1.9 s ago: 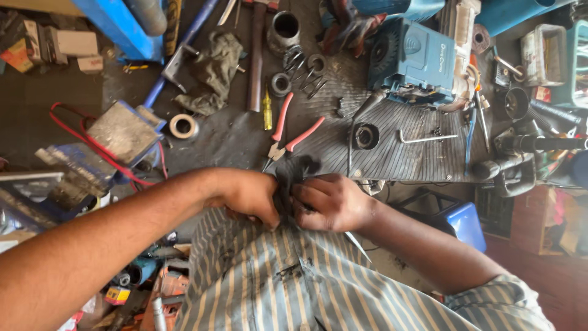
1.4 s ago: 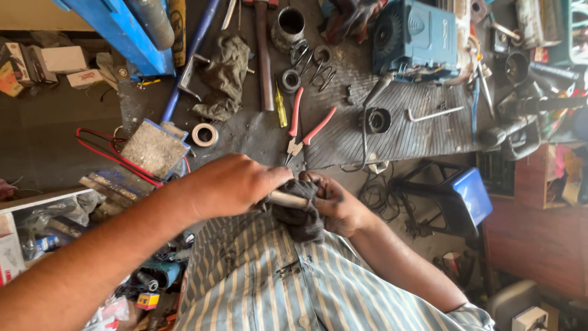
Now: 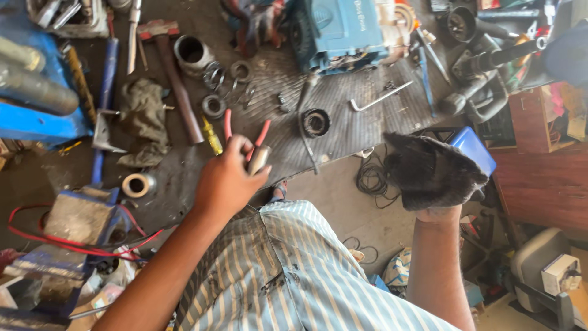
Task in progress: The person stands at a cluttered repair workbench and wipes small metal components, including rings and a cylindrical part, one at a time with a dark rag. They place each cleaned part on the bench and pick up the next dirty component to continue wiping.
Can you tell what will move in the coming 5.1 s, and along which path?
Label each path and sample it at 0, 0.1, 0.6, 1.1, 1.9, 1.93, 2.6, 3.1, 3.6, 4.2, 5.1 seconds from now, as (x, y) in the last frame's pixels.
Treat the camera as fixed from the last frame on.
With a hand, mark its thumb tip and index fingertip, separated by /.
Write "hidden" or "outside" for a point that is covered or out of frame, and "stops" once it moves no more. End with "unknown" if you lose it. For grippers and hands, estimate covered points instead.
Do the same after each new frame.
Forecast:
dark rag: (432, 172) (434, 172) (410, 167) (377, 150) (387, 136) (387, 136) (373, 139) (366, 147) (308, 191) (283, 238) (260, 273)
small solid metal cylinder: (258, 160) (276, 137) (293, 130) stops
large thin metal ring: (213, 74) (213, 74) (213, 74) (213, 74) (214, 76) (214, 75) (223, 84) (251, 139) (286, 207) (251, 248) (268, 252)
coil spring: (233, 89) (233, 89) (233, 89) (233, 89) (233, 89) (233, 89) (246, 122) (256, 148) (241, 90) stops
left hand: (271, 164)/(251, 147) (288, 140)/(267, 125) (267, 113)/(260, 115) (198, 98)/(188, 91) (215, 62)/(205, 58) (216, 63)/(206, 60) (222, 84)/(218, 84) (273, 189)/(257, 184) (288, 236)/(285, 228) (231, 290)/(225, 289) (210, 244)/(251, 245)
right hand: (443, 156)/(416, 148) (448, 158)/(421, 147) (420, 167)/(399, 147) (393, 131)/(374, 132) (411, 118)/(400, 128) (413, 119)/(400, 127) (378, 138)/(382, 131) (392, 147)/(374, 133) (329, 158)/(302, 164) (283, 229)/(264, 229) (288, 256)/(277, 261)

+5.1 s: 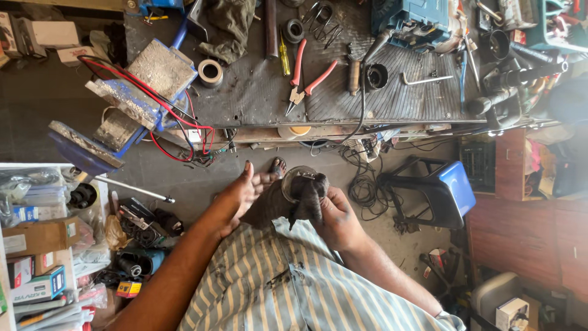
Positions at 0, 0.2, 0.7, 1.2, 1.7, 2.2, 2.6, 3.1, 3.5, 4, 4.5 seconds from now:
dark rag: (287, 202) (280, 196) (273, 202) (298, 173) (315, 134) (341, 120) (343, 124) (348, 121) (360, 117) (365, 115) (352, 123)
left hand: (257, 152)/(289, 170) (261, 161)/(270, 156) (270, 212)/(278, 203) (289, 188)/(292, 171) (297, 151)/(301, 112) (347, 128)/(339, 107) (339, 122)/(341, 113) (331, 124)/(336, 105) (350, 120)/(357, 90) (355, 114)/(356, 97) (339, 126)/(335, 100)
right hand: (318, 191)/(305, 195) (316, 195)/(307, 205) (319, 202)/(315, 193) (330, 183)/(324, 173) (358, 145)/(356, 130) (357, 115)/(358, 115) (357, 123)/(354, 118) (367, 115)/(359, 109) (366, 118)/(357, 109) (373, 119)/(377, 112) (368, 129)/(370, 112)

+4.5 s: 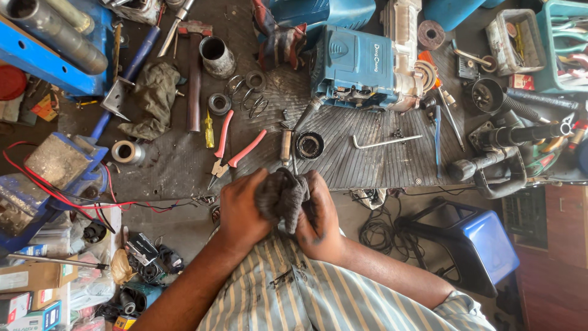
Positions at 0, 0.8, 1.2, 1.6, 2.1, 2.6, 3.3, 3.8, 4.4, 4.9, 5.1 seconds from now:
dark rag: (281, 197) (281, 182) (223, 183) (223, 184) (213, 204) (203, 207) (202, 184) (216, 186) (222, 195) (214, 209) (215, 195)
large thin metal ring: hidden (280, 172) hidden hidden hidden hidden (244, 187) (216, 185) hidden hidden hidden
left hand: (274, 197)/(266, 170) (266, 183)/(267, 169) (223, 177)/(221, 171) (224, 202)/(217, 172) (212, 195)/(221, 184) (206, 200)/(215, 184) (179, 192)/(178, 163) (211, 195)/(209, 175) (206, 201)/(210, 175) (206, 204)/(218, 190) (201, 194)/(212, 171)
right hand: (295, 206)/(296, 188) (299, 178)/(296, 163) (244, 193)/(240, 176) (245, 184)/(240, 170) (229, 201)/(230, 197) (221, 211)/(222, 207) (260, 185)/(260, 178) (231, 201)/(235, 189) (240, 203)/(242, 188) (239, 210)/(233, 209) (231, 210)/(230, 193)

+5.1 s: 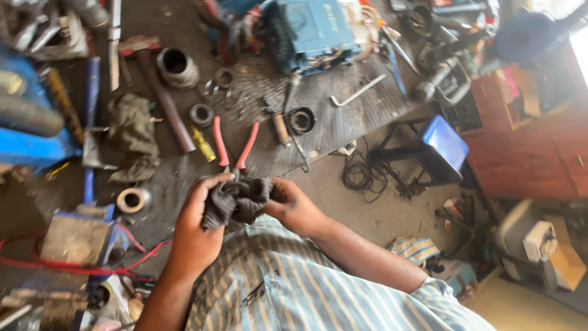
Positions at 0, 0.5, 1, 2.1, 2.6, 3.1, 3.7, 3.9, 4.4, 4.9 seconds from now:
dark rag: (237, 201) (257, 196) (264, 190) (281, 187) (303, 177) (252, 195) (202, 189) (206, 189) (212, 200) (215, 214)
large thin metal ring: hidden hidden hidden (294, 170) (301, 164) (224, 184) (163, 183) stops
left hand: (226, 205)/(229, 181) (246, 205)/(254, 166) (262, 186)/(261, 186) (268, 188)/(269, 174) (286, 177)/(294, 179) (218, 191)/(221, 182) (185, 208)/(181, 198) (209, 208)/(191, 197) (205, 211)/(196, 192) (189, 208)/(192, 205)
right hand: (255, 207)/(245, 193) (271, 195)/(263, 183) (284, 191)/(276, 183) (310, 166)/(304, 163) (313, 174)/(309, 165) (289, 197)/(278, 189) (249, 193)/(248, 191) (230, 208)/(226, 186) (228, 197)/(219, 186) (248, 200)/(243, 170)

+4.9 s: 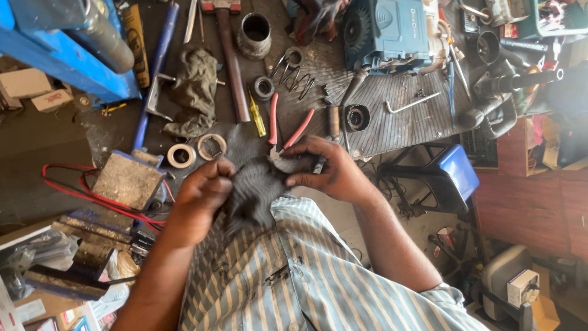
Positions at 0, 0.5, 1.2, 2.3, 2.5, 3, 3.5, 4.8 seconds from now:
dark rag: (255, 188) (231, 195) (253, 186) (321, 164) (329, 162) (318, 174) (323, 162) (286, 186)
small thick metal ring: (293, 57) (293, 57) (299, 60) (328, 136) (334, 151) hidden hidden hidden
left hand: (233, 177)/(234, 175) (250, 202)/(259, 180) (236, 179)/(235, 153) (314, 159)/(320, 153) (313, 161)/(314, 152) (306, 165)/(308, 151) (315, 167)/(311, 156) (276, 189)/(277, 179)
right hand: (291, 183)/(291, 152) (302, 65)/(296, 47) (308, 71)/(290, 46) (330, 161)/(312, 143) (344, 155)/(325, 138) (321, 158)/(316, 154) (332, 165)/(328, 157) (303, 181)/(296, 181)

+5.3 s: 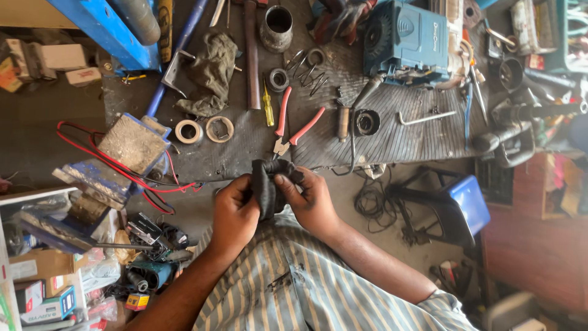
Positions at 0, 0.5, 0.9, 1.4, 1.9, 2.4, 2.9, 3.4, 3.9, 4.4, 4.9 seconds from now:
dark rag: (270, 183) (265, 203) (248, 200) (235, 198) (260, 193) (255, 215) (263, 192) (272, 192) (296, 166) (297, 170) (272, 179)
small thick metal ring: hidden hidden hidden hidden hidden (267, 204) (270, 187) (273, 171) (299, 146) (298, 151) (275, 163)
left hand: (264, 185)/(269, 186) (253, 206)/(257, 197) (243, 191)/(247, 190) (229, 178)/(232, 189) (254, 204)/(254, 178) (257, 215)/(246, 194) (264, 193)/(265, 175) (258, 166)/(265, 178) (290, 163)/(293, 157) (287, 164)/(290, 151) (261, 159)/(266, 161)
right hand: (277, 181)/(277, 181) (276, 191)/(275, 197) (255, 201)/(255, 202) (241, 216)/(245, 193) (266, 191)/(268, 199) (276, 189)/(273, 194) (277, 187)/(282, 188) (295, 181)/(282, 164) (308, 153)/(303, 149) (310, 163)/(303, 144) (280, 174)/(268, 160)

